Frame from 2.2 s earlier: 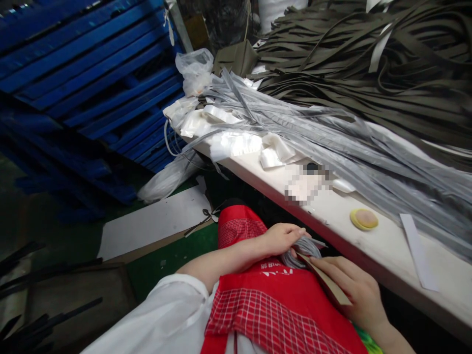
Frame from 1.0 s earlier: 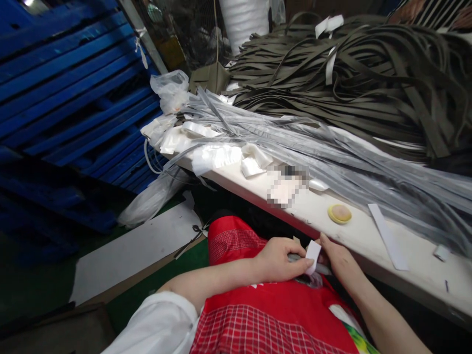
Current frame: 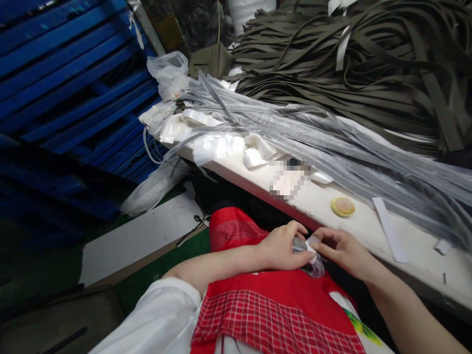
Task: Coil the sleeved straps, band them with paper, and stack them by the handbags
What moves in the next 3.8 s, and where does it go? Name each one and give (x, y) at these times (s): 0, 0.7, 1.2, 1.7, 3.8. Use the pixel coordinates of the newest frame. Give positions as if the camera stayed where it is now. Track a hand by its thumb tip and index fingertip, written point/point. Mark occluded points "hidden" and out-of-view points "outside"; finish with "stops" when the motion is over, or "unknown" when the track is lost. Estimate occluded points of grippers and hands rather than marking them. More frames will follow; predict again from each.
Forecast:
olive strap in clear sleeve: (310, 259) (318, 244) (328, 253) (325, 237) outside
white paper band with brown back: (310, 247) (319, 237) (326, 246) (324, 235) hidden
left hand: (313, 257)/(307, 236) (324, 237)/(320, 234) (337, 247)/(328, 244) (328, 238)/(322, 230) unknown
right hand: (308, 244)/(309, 251) outside outside (446, 287)/(427, 280) outside

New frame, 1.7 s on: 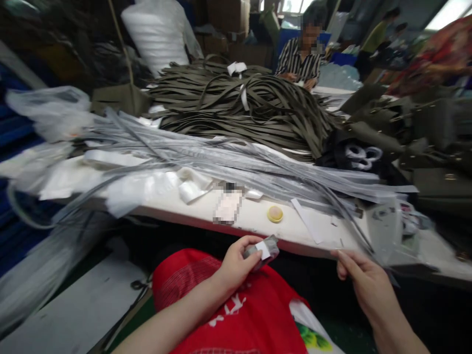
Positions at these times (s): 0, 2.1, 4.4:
olive strap in clear sleeve: (264, 252) (350, 152) hidden
right hand: (338, 254)/(331, 253) (337, 151)/(342, 147) (289, 234)/(285, 228)

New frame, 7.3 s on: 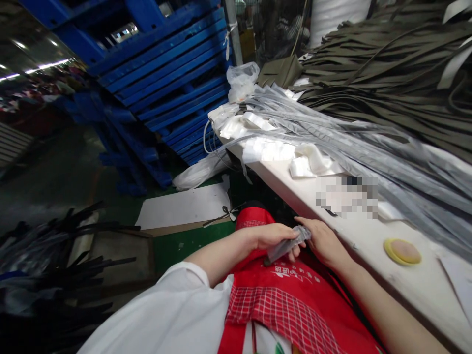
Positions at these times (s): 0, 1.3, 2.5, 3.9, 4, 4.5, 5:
olive strap in clear sleeve: (291, 243) (298, 216) (293, 200) (275, 187) (275, 180) (271, 164) (306, 197)
left hand: (300, 232)/(303, 248) (295, 198)/(304, 233) (307, 216)/(295, 203) (268, 163)/(278, 185) (263, 157)/(278, 175) (258, 142)/(274, 145) (318, 207)/(307, 211)
right hand: (306, 233)/(294, 221) (300, 211)/(294, 211) (313, 221)/(308, 230) (311, 217)/(303, 213) (308, 217)/(302, 221) (291, 227)/(288, 239) (337, 202)/(328, 214)

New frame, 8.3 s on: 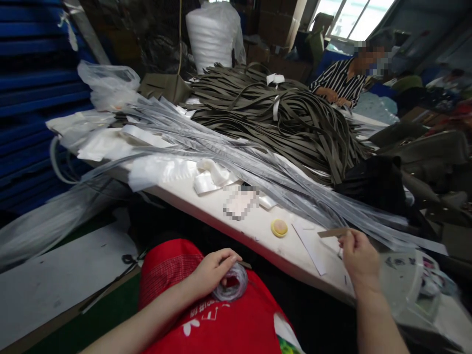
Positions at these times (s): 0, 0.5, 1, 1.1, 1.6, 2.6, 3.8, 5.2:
olive strap in clear sleeve: (231, 281) (230, 284) (230, 284) (229, 284) (230, 282) (229, 284) (230, 288) (225, 296)
white paper band with brown back: (333, 233) (286, 256) (300, 237) (299, 237) (300, 234) (246, 278) (231, 264) (231, 274)
left hand: (239, 256)/(240, 263) (236, 257)/(239, 263) (239, 257)/(241, 263) (239, 257)/(241, 263) (238, 257)/(241, 262) (232, 254)/(239, 261) (236, 273)/(238, 278) (238, 283)/(237, 278)
right hand: (347, 234)/(342, 232) (297, 248)/(294, 248) (307, 245)/(309, 240) (308, 244)/(309, 240) (307, 244)/(308, 247) (250, 284)/(256, 289) (234, 260)/(240, 266) (247, 280)/(234, 278)

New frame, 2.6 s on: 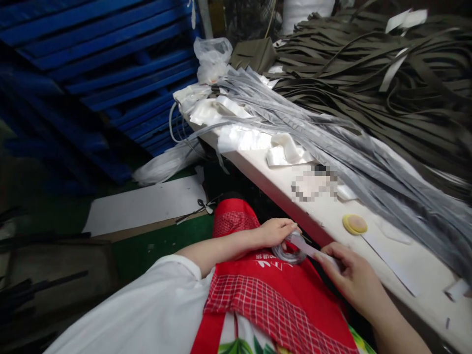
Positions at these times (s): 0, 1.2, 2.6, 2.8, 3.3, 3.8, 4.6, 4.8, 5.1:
olive strap in clear sleeve: (289, 248) (294, 251) (289, 254) (297, 253) (328, 248) (337, 250) (315, 229) (313, 224) (315, 220)
white paper band with brown back: (310, 251) (297, 233) (297, 240) (309, 248) (327, 251) (337, 253) (316, 230) (312, 224) (315, 223)
left hand: (297, 225)/(300, 234) (304, 242)/(303, 247) (306, 249)/(301, 246) (317, 244)/(311, 243) (339, 252)/(328, 247) (347, 256)/(337, 247) (323, 234)/(320, 226) (322, 229)/(316, 223) (315, 221)/(316, 216)
right hand: (318, 256)/(320, 264) (303, 230)/(305, 238) (312, 252)/(300, 245) (324, 265)/(310, 247) outside outside (319, 239)/(317, 249) (316, 238)/(310, 243) (309, 224)/(308, 238)

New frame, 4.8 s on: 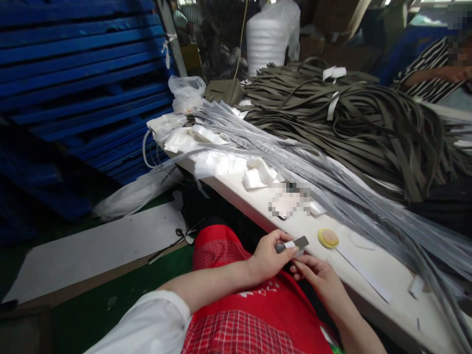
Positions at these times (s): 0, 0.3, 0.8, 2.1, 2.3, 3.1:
olive strap in clear sleeve: (292, 247) (293, 242) (261, 231) (269, 233) (272, 239) (294, 257)
white paper band with brown back: (291, 247) (294, 246) (262, 233) (269, 235) (273, 240) (291, 247)
left hand: (300, 252)/(295, 245) (292, 244)/(293, 238) (261, 229)/(262, 228) (269, 229)/(268, 230) (275, 232)/(273, 233) (302, 241)/(294, 245)
right hand: (296, 263)/(293, 268) (289, 247)/(290, 262) (302, 206)/(290, 189) unknown

